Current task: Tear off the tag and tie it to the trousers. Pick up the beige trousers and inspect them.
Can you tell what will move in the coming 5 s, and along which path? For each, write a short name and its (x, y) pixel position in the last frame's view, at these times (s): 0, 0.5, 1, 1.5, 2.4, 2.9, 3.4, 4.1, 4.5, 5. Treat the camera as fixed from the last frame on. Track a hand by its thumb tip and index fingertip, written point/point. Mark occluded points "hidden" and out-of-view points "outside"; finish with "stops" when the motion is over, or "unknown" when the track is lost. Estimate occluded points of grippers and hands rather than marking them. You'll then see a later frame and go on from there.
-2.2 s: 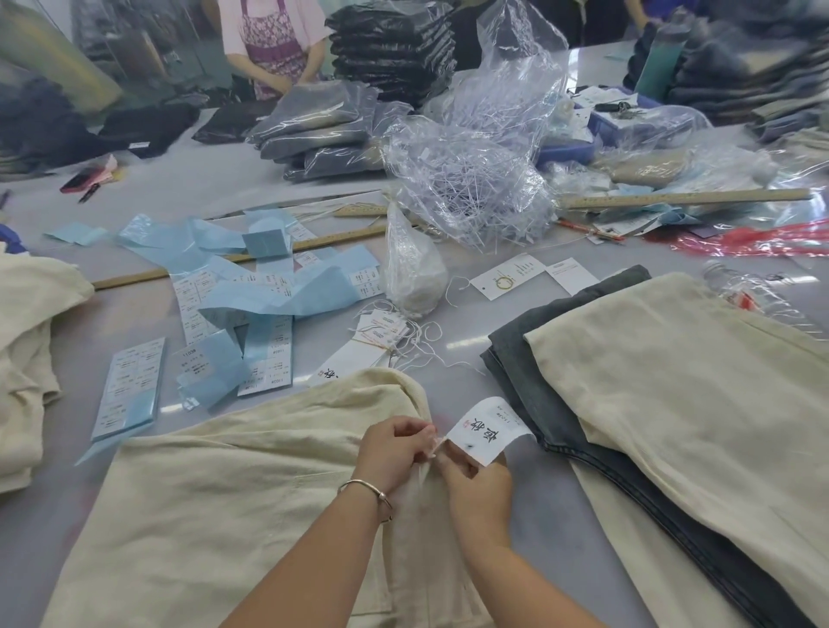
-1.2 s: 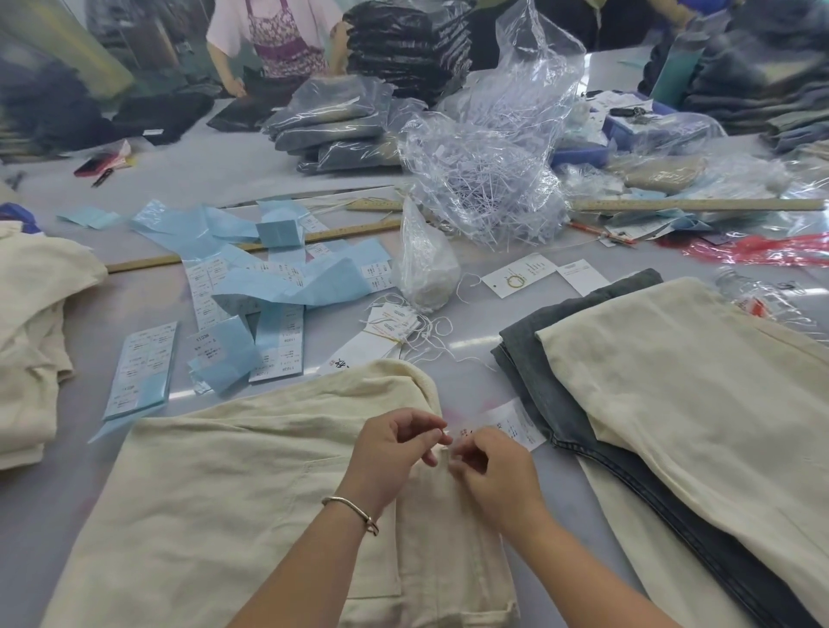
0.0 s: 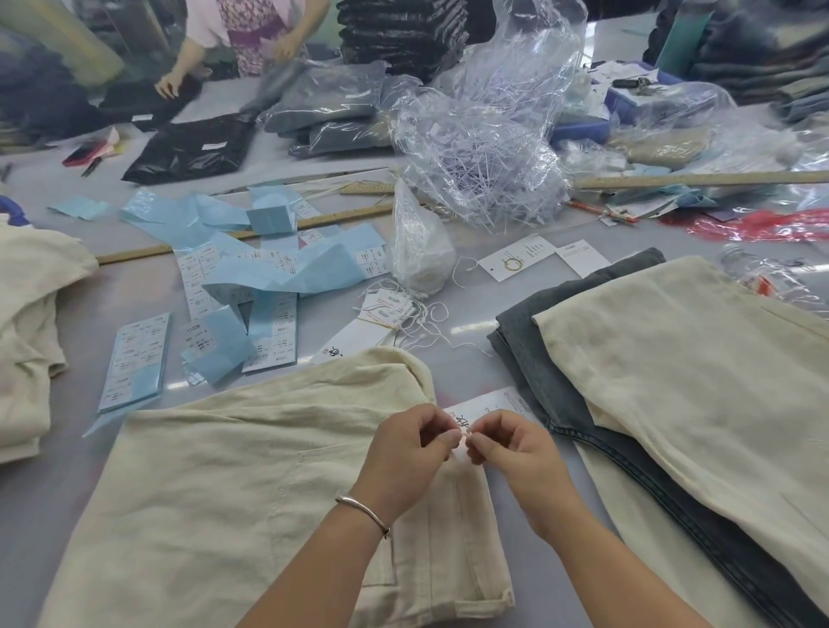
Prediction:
beige trousers: (272, 502) (272, 502) (272, 502) (272, 502) (272, 502) (253, 542) (272, 605) outside outside outside
white hang tag: (490, 413) (491, 412) (492, 412) (487, 410) (501, 432) (501, 432) hidden hidden hidden hidden
left hand: (455, 432)/(456, 435) (457, 432)/(456, 439) (456, 439)/(458, 442) (456, 440)/(457, 443) (284, 452)/(285, 447) (140, 550)/(85, 540) (196, 501)/(232, 457) (663, 301)/(656, 257) (613, 376)/(622, 371) (144, 435)/(155, 423)
right hand: (471, 439)/(469, 438) (467, 440)/(463, 440) (467, 442)/(462, 441) (465, 440)/(465, 436) (386, 441)/(384, 402) (367, 472)/(414, 384) (480, 525)/(477, 445) outside (811, 402)/(755, 373) (279, 424)/(255, 416)

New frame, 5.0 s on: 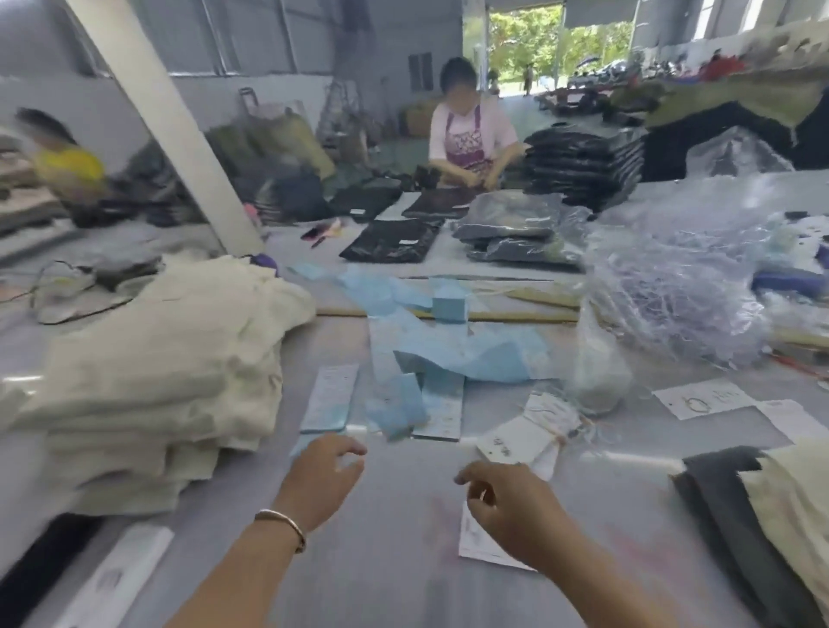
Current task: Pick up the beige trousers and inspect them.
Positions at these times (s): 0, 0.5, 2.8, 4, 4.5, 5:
beige trousers: (162, 337) (106, 317) outside (482, 622) (442, 600) (402, 584)
left hand: (358, 466)/(367, 458) (132, 379)/(142, 349) (425, 504)/(412, 522) (305, 577)/(316, 562) (293, 584)/(317, 559) (317, 554)/(305, 539)
right hand: (474, 496)/(451, 481) (200, 381)/(199, 381) (684, 538)/(668, 521) (449, 504)/(455, 498) (415, 496)/(428, 469) (367, 492)/(386, 463)

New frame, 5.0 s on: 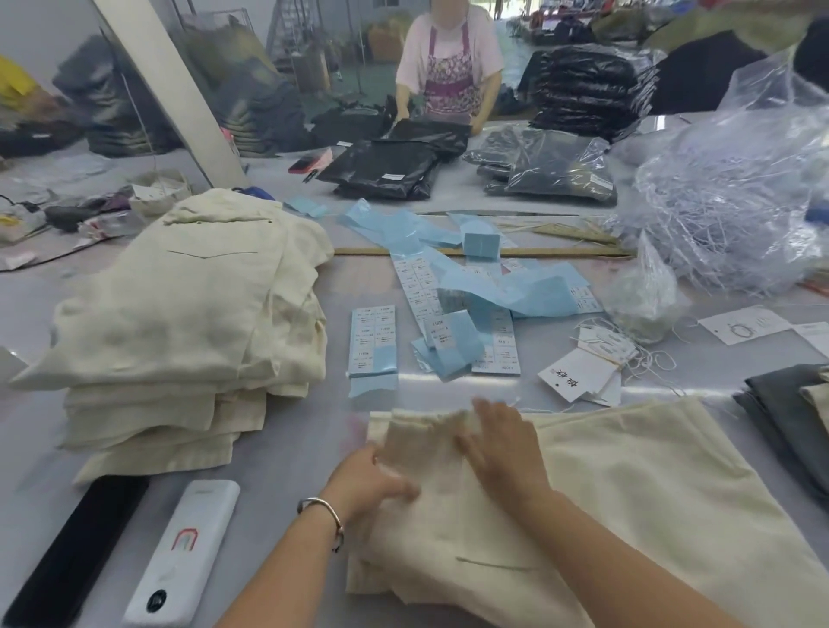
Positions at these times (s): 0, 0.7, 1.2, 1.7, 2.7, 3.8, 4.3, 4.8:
beige trousers: (576, 511) (574, 519) (565, 519) (574, 531) (588, 523) (579, 524) (574, 524) (569, 528)
left hand: (420, 491)/(401, 479) (422, 470)/(401, 453) (431, 502)/(438, 498) (429, 515)/(433, 508) (421, 476)/(416, 478) (375, 519)/(378, 478) (435, 467)/(418, 513) (426, 520)/(421, 521)
right hand: (461, 428)/(473, 400) (483, 444)/(476, 431) (440, 474)/(441, 482) (482, 436)/(462, 451) (492, 441)/(471, 450) (480, 488)/(464, 484) (457, 475)/(447, 460) (447, 454)/(429, 452)

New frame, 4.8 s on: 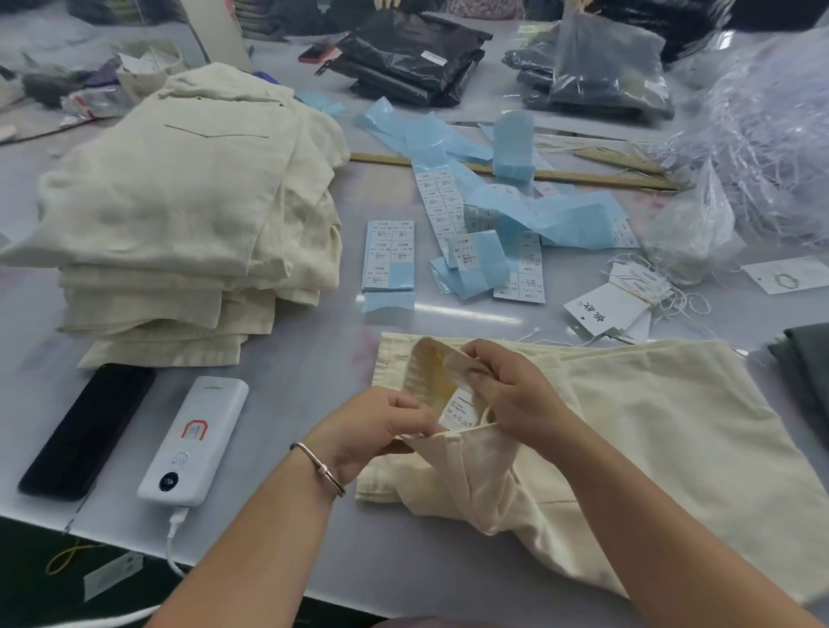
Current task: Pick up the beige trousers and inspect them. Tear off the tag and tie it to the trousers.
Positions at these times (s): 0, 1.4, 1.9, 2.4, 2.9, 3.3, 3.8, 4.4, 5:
beige trousers: (596, 453) (594, 470) (541, 448) stops
blue label backing strip: (471, 264) (471, 264) (471, 264) (468, 267) (470, 270) (470, 276) (473, 279) (464, 264) (487, 275)
small printed sticker: hidden hidden (467, 243) (460, 246) (462, 238) (468, 246) (473, 244) (438, 226) (583, 315)
left hand: (447, 433)/(442, 433) (440, 396)/(454, 410) (429, 359)/(419, 352) (445, 310)/(449, 311) (467, 236)/(462, 219) (463, 246)/(463, 235) (463, 243)/(465, 240) (414, 231)/(417, 225) (563, 285)/(572, 273)
right hand: (471, 372)/(453, 367) (477, 364)/(483, 374) (467, 338)/(459, 315) (474, 248)/(486, 253) (477, 242)/(478, 238) (470, 230)/(467, 240) (472, 229)/(476, 238) (497, 219)/(483, 250) (667, 321)/(672, 339)

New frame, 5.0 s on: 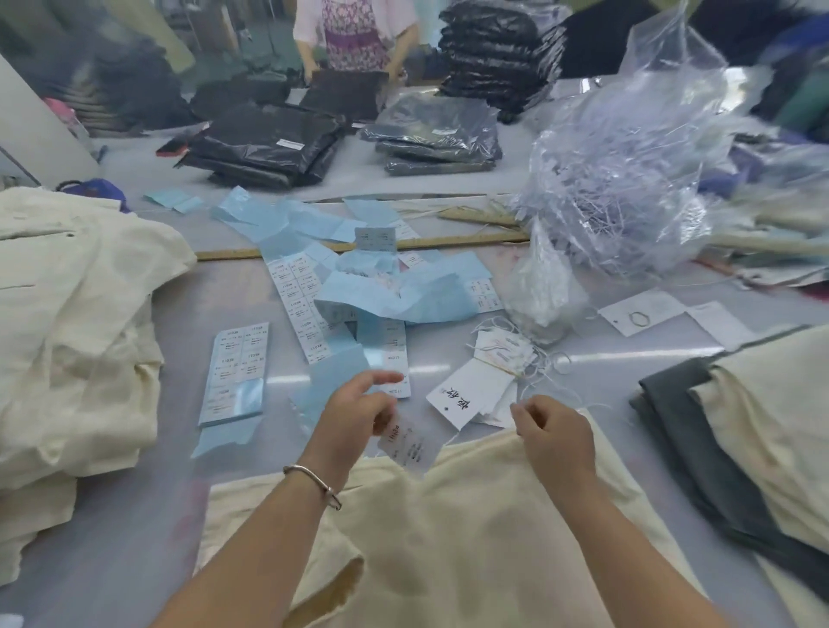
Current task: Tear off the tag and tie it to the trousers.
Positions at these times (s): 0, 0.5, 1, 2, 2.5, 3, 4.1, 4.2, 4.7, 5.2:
small printed sticker: (407, 443) (451, 465) (450, 453) (443, 550) outside outside (424, 477) (428, 475) (439, 471) (448, 421)
white hang tag: (473, 386) (464, 398) (458, 392) (498, 434) (457, 604) outside (467, 494) (464, 493) (458, 488) (451, 426)
left hand: (395, 398)/(405, 381) (463, 444)/(444, 433) (467, 425)/(455, 429) (471, 428)/(460, 444) (480, 520)/(447, 543) (504, 559)/(473, 578) (456, 489)/(451, 385) (458, 492)/(459, 388) (475, 491)/(481, 373) (492, 430)/(401, 315)
right hand: (519, 406)/(525, 429) (471, 421)/(441, 366) (456, 400)/(445, 391) (499, 378)/(518, 380) (428, 573)/(472, 535) outside/(484, 561) (480, 515)/(456, 390) (475, 521)/(448, 389) (469, 512)/(435, 377) (464, 483)/(473, 340)

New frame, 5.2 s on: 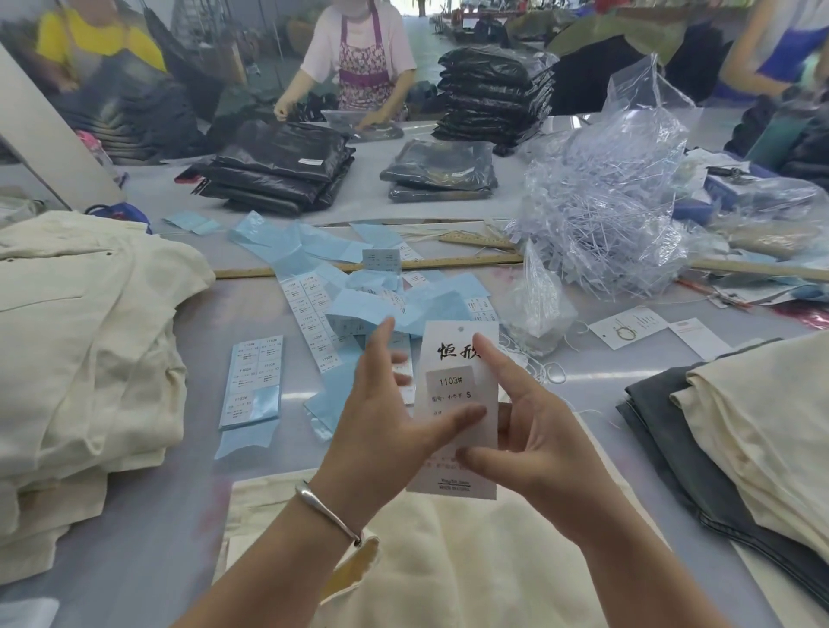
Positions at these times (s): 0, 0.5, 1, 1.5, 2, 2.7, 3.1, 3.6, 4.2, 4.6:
small printed sticker: (453, 399) (455, 393) (450, 419) (417, 473) (387, 504) (461, 468) (485, 473) (469, 472) hidden hidden
white hang tag: (455, 412) (455, 410) (450, 426) (411, 481) (386, 516) (468, 474) (485, 476) (470, 478) (473, 482) (463, 550)
thin white tag string: (597, 417) (597, 417) (597, 417) hidden hidden hidden hidden (575, 385) (527, 402) (485, 498)
left hand: (489, 409)/(412, 320) (460, 420)/(467, 397) (443, 429)/(452, 422) (420, 430)/(420, 448) (395, 476)/(400, 477) (462, 453)/(466, 466) (471, 475)/(472, 457) (467, 475)/(463, 455) (467, 463)/(485, 463) (476, 511)/(467, 515)
right hand: (466, 457)/(472, 339) (448, 430)/(463, 340) (440, 380)/(458, 342) (424, 371)/(418, 386) (397, 447)/(392, 401) (466, 474)/(464, 436) (550, 442)/(541, 432) (558, 398)/(569, 394) (507, 405)/(513, 405) (465, 458)/(470, 459)

